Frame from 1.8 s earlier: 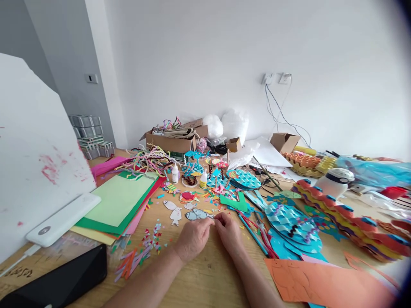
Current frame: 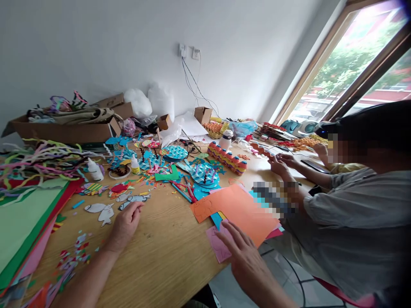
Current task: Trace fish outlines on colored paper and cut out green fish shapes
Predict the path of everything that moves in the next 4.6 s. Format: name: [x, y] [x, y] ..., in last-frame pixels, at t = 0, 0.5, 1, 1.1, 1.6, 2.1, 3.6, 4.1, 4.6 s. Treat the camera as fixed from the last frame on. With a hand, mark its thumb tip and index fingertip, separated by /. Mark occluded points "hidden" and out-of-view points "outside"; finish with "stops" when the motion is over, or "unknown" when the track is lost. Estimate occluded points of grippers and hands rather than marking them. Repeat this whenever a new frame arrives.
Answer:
orange-topped stack of colored paper: [239, 212] [238, 208] [239, 194] [240, 190] [242, 194] [233, 206] [233, 194] [235, 200] [234, 191]
pink paper with drawings: [218, 244] [218, 244] hidden hidden hidden [234, 224] [238, 197] [244, 205] [247, 182]
left hand: [138, 209]/[144, 207] [141, 211]/[145, 211] [141, 212]/[146, 211] [141, 212]/[146, 211] [181, 218]/[191, 212] [227, 223]/[236, 208] [233, 202]/[230, 197] [235, 206]/[234, 202] [210, 198]/[216, 189]
right hand: [240, 258]/[214, 234] [258, 245]/[239, 226] [255, 202]/[251, 206] [257, 197]/[251, 200] [255, 201]/[250, 201] [254, 218]/[250, 216] [251, 208]/[248, 207] [245, 225]/[240, 225] [256, 201]/[252, 202]

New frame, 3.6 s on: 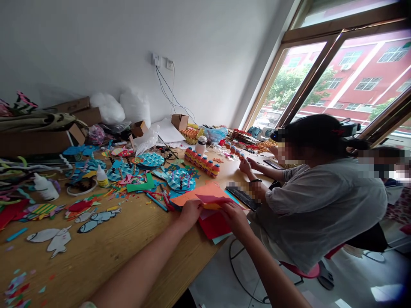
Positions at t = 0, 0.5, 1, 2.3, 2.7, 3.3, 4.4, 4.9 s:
orange-topped stack of colored paper: [207, 197] [208, 202] [206, 195] [140, 212] stops
pink paper with drawings: [211, 199] [216, 206] [217, 184] hidden hidden hidden hidden hidden
left hand: [206, 205]/[205, 200] [208, 208]/[208, 205] [185, 204]/[190, 194] outside outside outside outside outside
right hand: [222, 208]/[220, 208] [218, 225]/[214, 226] [225, 201]/[223, 202] outside unknown

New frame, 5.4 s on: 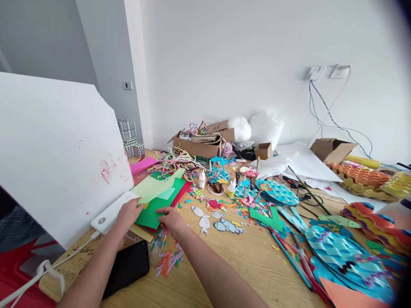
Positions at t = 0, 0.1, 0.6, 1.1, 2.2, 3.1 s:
green paper sheet: [158, 204] [158, 205] [160, 203] [159, 195] [154, 196] [158, 204]
right hand: [160, 221]/[155, 212] [160, 222]/[155, 211] [158, 221]/[151, 209] [159, 215]/[152, 203] [154, 208]/[146, 199] [170, 198]/[158, 192]

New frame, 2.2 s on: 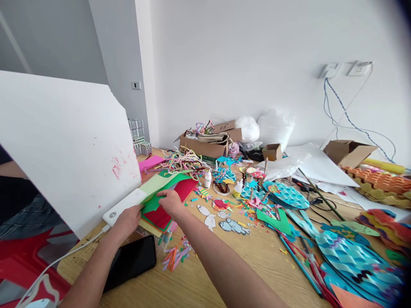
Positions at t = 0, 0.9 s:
green paper sheet: [161, 193] [166, 201]
right hand: [161, 204]/[154, 195] [178, 195]/[166, 189]

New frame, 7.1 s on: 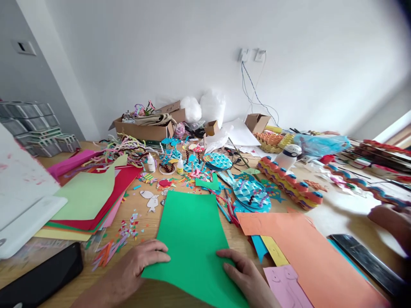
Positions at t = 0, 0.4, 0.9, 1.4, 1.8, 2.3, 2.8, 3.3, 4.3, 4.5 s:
green paper sheet: [191, 244] [192, 239] [191, 221] [199, 250] [226, 251] [201, 212] [185, 240] [198, 249] stops
left hand: [156, 273]/[172, 263] [153, 265]/[168, 255] [165, 237]/[169, 238] [165, 274]/[179, 267] [173, 292]/[190, 273] unknown
right hand: [222, 264]/[217, 255] [227, 260]/[220, 257] [223, 251]/[221, 253] [240, 259]/[232, 245] [259, 240]/[251, 226] [165, 239]/[163, 245] [167, 263]/[157, 260] [229, 254]/[227, 240] [224, 255]/[223, 242] [226, 231]/[223, 224]

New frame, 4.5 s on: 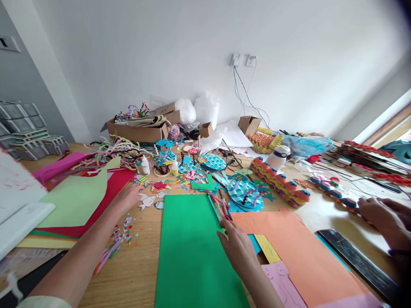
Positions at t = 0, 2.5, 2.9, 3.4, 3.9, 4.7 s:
green paper sheet: [194, 250] [194, 250] [194, 250] [194, 241] [193, 239] [192, 228]
white paper fish template: [143, 197] [185, 248] [185, 248] [185, 248] [185, 248] [184, 229]
red pen: hidden hidden [214, 230] [211, 236] [219, 234] [187, 220]
left hand: [140, 195]/[145, 191] [162, 216]/[164, 206] [158, 220]/[158, 210] [168, 213]/[169, 207] [179, 211]/[180, 207] [177, 198]/[176, 197]
right hand: [220, 231]/[218, 224] [223, 202]/[224, 203] [224, 241]/[219, 241] [218, 248]/[213, 249] [225, 245]/[219, 244] [192, 230]/[186, 224]

